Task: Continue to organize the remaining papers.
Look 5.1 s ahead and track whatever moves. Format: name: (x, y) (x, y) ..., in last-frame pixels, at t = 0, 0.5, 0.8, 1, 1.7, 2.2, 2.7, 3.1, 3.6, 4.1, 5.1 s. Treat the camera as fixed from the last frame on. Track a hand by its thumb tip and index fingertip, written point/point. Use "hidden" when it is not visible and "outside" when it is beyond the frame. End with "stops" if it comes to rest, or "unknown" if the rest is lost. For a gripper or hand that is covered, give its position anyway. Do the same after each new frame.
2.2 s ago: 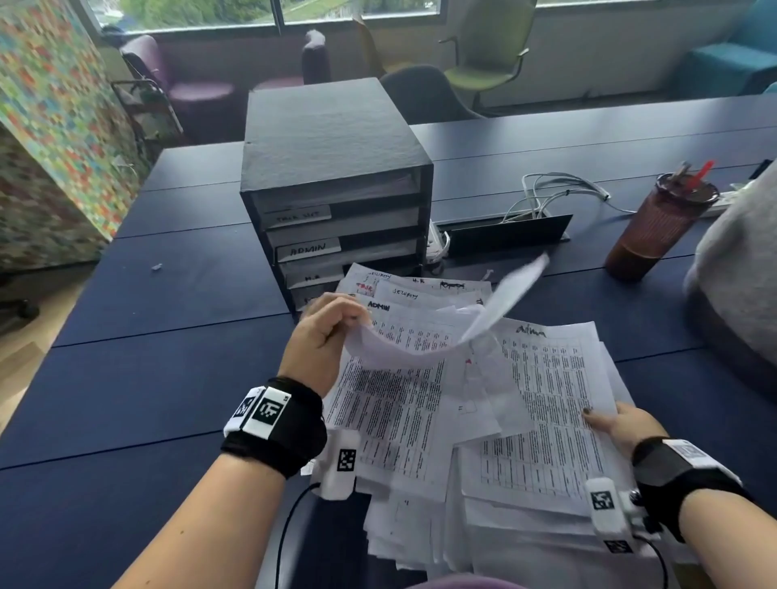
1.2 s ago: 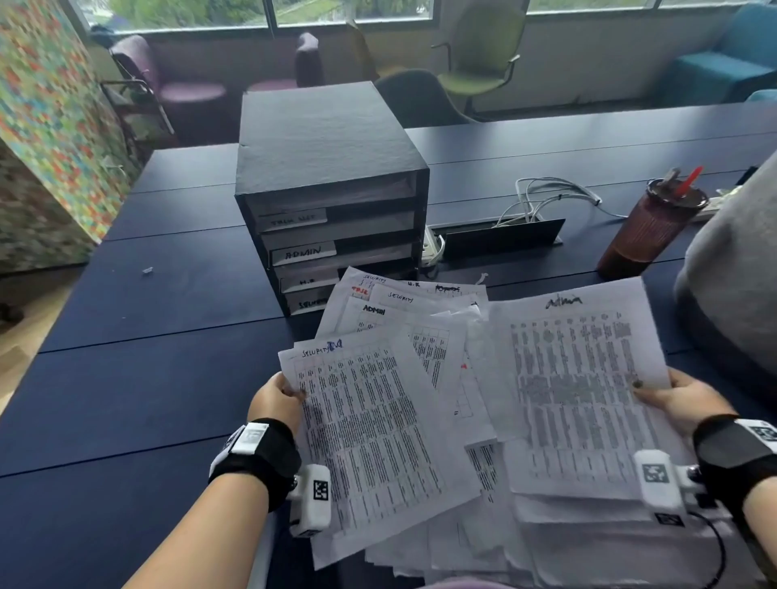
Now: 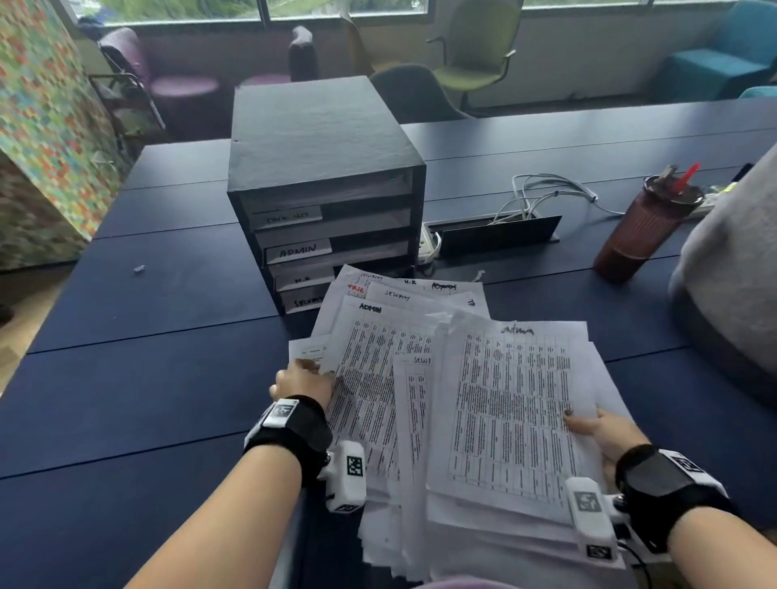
stack of Admin papers: (512, 419) (500, 420) (501, 416) (529, 411) (487, 436) (486, 432) (484, 430) (487, 431) (508, 420) (579, 401) (431, 423)
sheet with bold ADMIN heading: (370, 389) (367, 353) (335, 269) (412, 332) (481, 427) (482, 423) (480, 424) (485, 426) (508, 416) (578, 371) (424, 403)
sheet with small red I.T. heading: hidden hidden (361, 422) (361, 422) (361, 422) (356, 389) (363, 393) (349, 308) (339, 322) (399, 419) hidden
left hand: (327, 373)/(316, 367) (311, 341)/(314, 342) (258, 278)/(264, 282) (328, 318)/(335, 313) (405, 407)/(404, 391) (305, 398)/(292, 392) (299, 389)/(309, 389) (249, 275)/(268, 264) (251, 186)/(279, 173) (372, 327)/(375, 307) (321, 380)/(329, 377)
right hand: (548, 413)/(558, 415) (552, 431)/(547, 416) (549, 424)/(546, 406) (548, 418)/(545, 399) (531, 437)/(535, 417) (541, 440)/(541, 425) (537, 439)/(539, 425) (543, 441)/(541, 421) (563, 423)/(561, 405) (636, 393)/(638, 371) (484, 409)/(486, 398)

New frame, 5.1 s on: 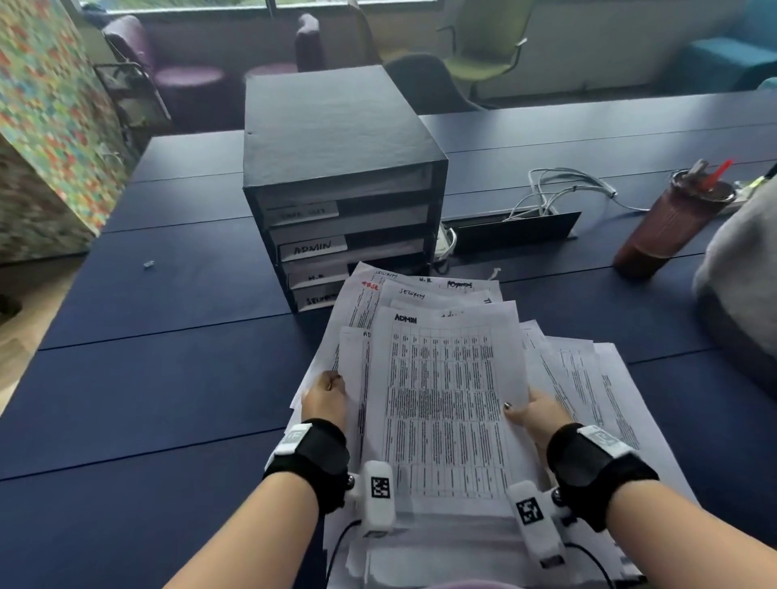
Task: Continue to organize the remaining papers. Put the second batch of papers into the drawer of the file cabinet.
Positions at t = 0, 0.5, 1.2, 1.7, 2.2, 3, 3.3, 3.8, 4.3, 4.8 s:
stack of Admin papers: (447, 425) (436, 426) (436, 310) (466, 315) (480, 361) (478, 354) (473, 349) (471, 342) (503, 396) (465, 401)
sheet with bold ADMIN heading: (443, 407) (433, 408) (410, 284) (441, 302) (449, 361) (459, 358) (454, 352) (452, 345) (487, 393) (455, 390)
left hand: (336, 381)/(344, 378) (383, 382)/(375, 357) (357, 319)/(339, 292) (351, 327)/(339, 306) (380, 381)/(370, 353) (374, 362)/(369, 340) (365, 351)/(350, 323) (359, 373)/(361, 357) (373, 368)/(390, 353) (343, 377)/(352, 386)
right hand: (502, 412)/(504, 400) (480, 408)/(486, 391) (542, 382)/(512, 362) (571, 350)/(568, 327) (560, 369)/(562, 346) (585, 375)/(576, 345) (574, 345)/(577, 334) (584, 348)/(563, 333) (566, 339)/(550, 297) (522, 360)/(517, 354)

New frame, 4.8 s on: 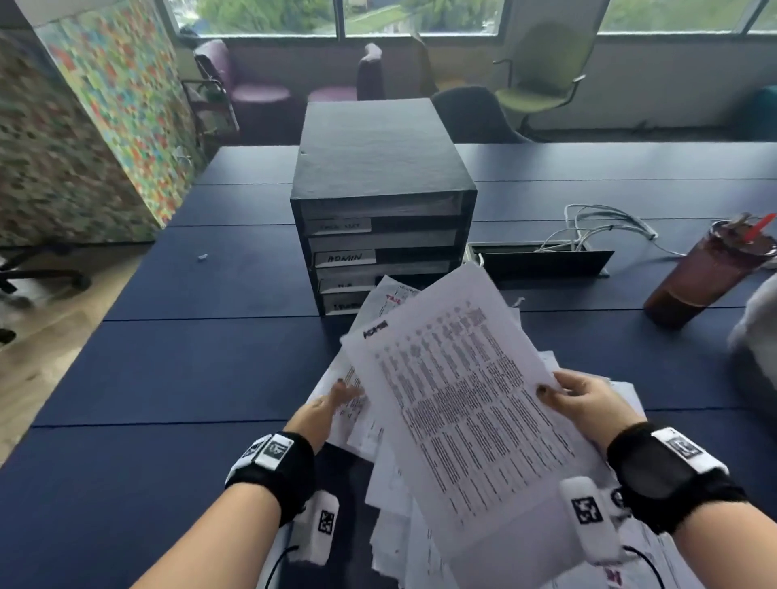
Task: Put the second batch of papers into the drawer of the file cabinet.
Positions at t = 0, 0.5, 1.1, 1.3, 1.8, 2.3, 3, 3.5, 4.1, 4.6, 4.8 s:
stack of Admin papers: (467, 419) (403, 361) (380, 312) (376, 294) (377, 259) (384, 242) (385, 241) (399, 241) stops
Security sheet with blue scribble: (487, 513) (487, 513) (487, 513) (487, 513) (487, 513) (487, 513) (487, 513) (487, 513) (487, 513) (504, 496) (503, 491)
sheet with bold ADMIN heading: (459, 407) (403, 338) (382, 293) (376, 276) (378, 249) hidden hidden hidden hidden hidden hidden
left hand: (356, 379)/(364, 390) (329, 411)/(335, 417) (321, 327)/(328, 331) (321, 306)/(322, 315) (333, 275)/(334, 277) (351, 241)/(351, 247) (358, 272)/(355, 250) (371, 323)/(390, 287) (435, 409)/(423, 394) (437, 418)/(429, 407) (415, 419)/(423, 408)
right hand: (526, 386)/(525, 381) (467, 359)/(460, 357) (442, 303)/(440, 309) (442, 330)/(445, 326) (442, 259)/(441, 263) (431, 245)/(430, 238) (396, 274)/(405, 249) (439, 312)/(432, 276) (559, 445)/(577, 417) (538, 442)/(555, 423) (544, 428)/(546, 415)

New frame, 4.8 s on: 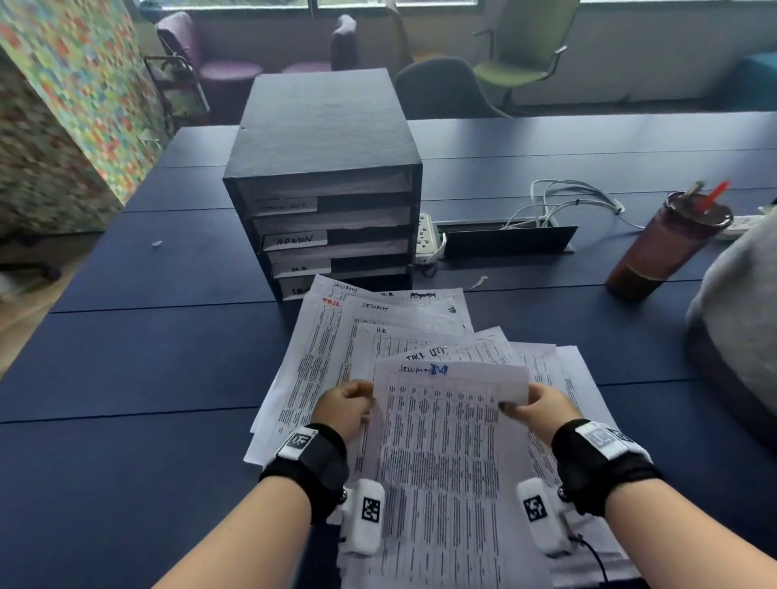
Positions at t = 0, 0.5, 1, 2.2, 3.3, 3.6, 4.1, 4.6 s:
Security sheet with blue scribble: (447, 471) (452, 471) (469, 462) (458, 454) (455, 462) (475, 459) (492, 452) (492, 446)
sheet with black Task List heading: (455, 349) (416, 356) (380, 391) hidden hidden hidden hidden hidden
sheet with black Security heading: (379, 313) (379, 313) (379, 313) (379, 327) (357, 257) (369, 274) (354, 305) (366, 306)
left hand: (369, 402)/(376, 391) (380, 370)/(379, 373) (362, 361)/(362, 366) (377, 364)/(372, 354) (286, 236)/(291, 241) (289, 256)/(294, 245) (280, 298)/(281, 288) (298, 331)/(299, 312)
right hand: (498, 406)/(503, 393) (507, 416)/(509, 405) (516, 394)/(515, 382) (492, 384)/(496, 370) (500, 405)/(501, 387) (516, 387)/(513, 385) (534, 389)/(535, 384) (545, 376)/(545, 375)

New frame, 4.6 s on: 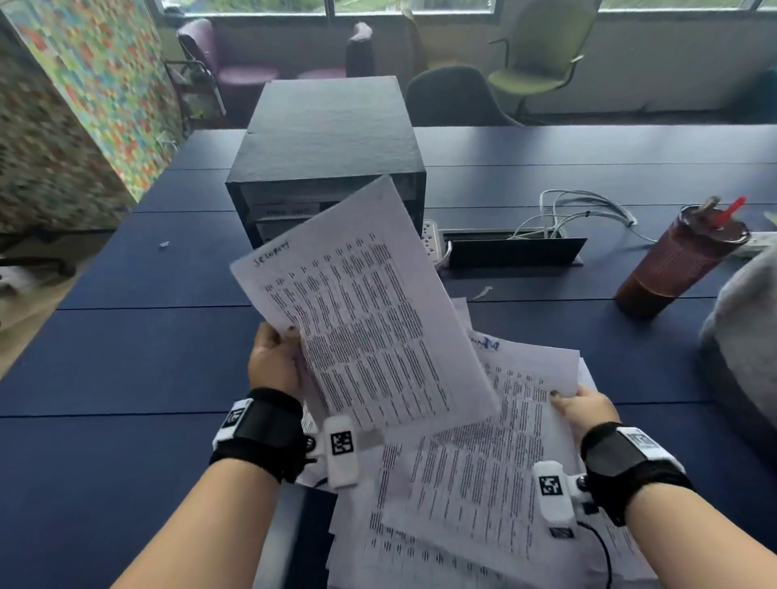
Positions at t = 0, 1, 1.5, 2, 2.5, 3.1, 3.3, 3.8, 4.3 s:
Security sheet with blue scribble: (492, 461) (444, 470) (448, 484) (440, 482) (454, 475) (463, 463) (481, 459) hidden hidden
sheet with black Security heading: (367, 313) (442, 451) (446, 471) (439, 472) (455, 462) (464, 454) (489, 439) (486, 349) hidden
sheet with Security heading and upside-down print: (346, 296) (346, 296) (346, 296) (325, 313) (311, 262) (318, 233) (376, 352) (413, 442) (439, 444)
left hand: (295, 337)/(297, 319) (381, 391)/(384, 379) (270, 355)/(275, 361) (300, 352)/(310, 351) (239, 281)/(257, 279) (204, 229)/(211, 228) (288, 316)/(304, 311) (333, 396)/(346, 382) (386, 401)/(368, 390)
right hand: (548, 392)/(547, 391) (483, 391)/(488, 388) (490, 433)/(496, 422) (495, 441)/(497, 423) (492, 416)/(503, 412) (519, 416)/(520, 404) (511, 411)/(510, 402) (505, 412)/(498, 402) (510, 420)/(501, 403)

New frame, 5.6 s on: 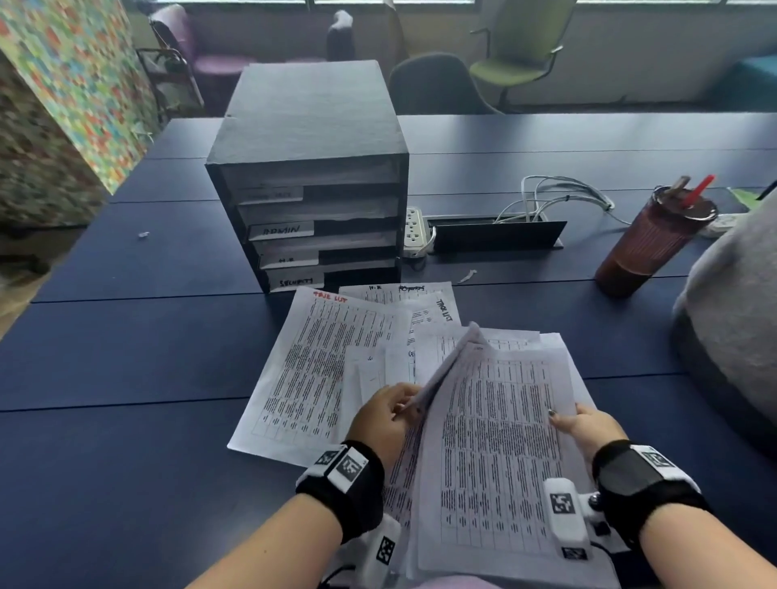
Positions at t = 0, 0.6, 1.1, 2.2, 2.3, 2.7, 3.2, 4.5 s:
sheet with Security heading and upside-down print: (498, 449) (502, 448) (508, 451) (498, 455) (497, 455) (506, 451) (498, 448) (459, 525)
sheet with red scribble and I.T. heading: hidden hidden hidden (331, 252) (323, 231) (403, 347) (388, 359) (464, 377)
left hand: (415, 403)/(428, 402) (419, 402)/(417, 393) (451, 422)/(462, 425) (255, 282)/(265, 272) (242, 270)/(251, 261) (327, 344)/(323, 322) (419, 401)/(469, 380) (370, 274)/(379, 277)
right hand: (543, 418)/(543, 414) (542, 414)/(550, 410) (551, 422)/(550, 418) (543, 422)/(543, 417) (541, 421)/(541, 416) (538, 393)/(545, 394) (529, 390)/(526, 376) (532, 396)/(531, 389)

